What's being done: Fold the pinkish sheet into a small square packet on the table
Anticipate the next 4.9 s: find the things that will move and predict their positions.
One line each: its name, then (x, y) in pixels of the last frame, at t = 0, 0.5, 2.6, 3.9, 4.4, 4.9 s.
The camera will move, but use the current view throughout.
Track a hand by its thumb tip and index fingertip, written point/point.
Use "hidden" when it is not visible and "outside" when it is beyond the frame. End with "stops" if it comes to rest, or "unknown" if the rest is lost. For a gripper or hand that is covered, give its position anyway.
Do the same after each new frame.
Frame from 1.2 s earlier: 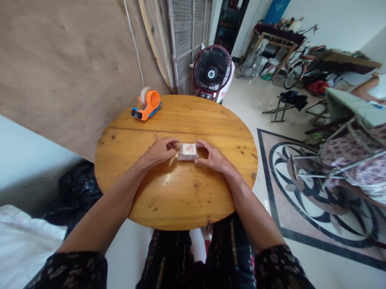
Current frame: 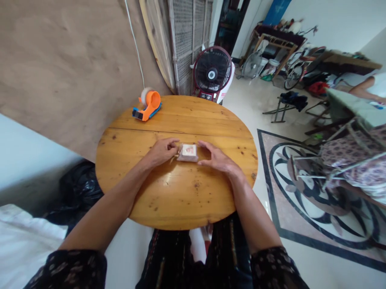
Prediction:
left hand: (176, 149)/(180, 141) (172, 146)/(176, 141) (254, 192)/(245, 185) (252, 179)/(244, 171) unknown
right hand: (199, 163)/(197, 142) (212, 140)/(211, 141) (216, 150)/(210, 141) unknown

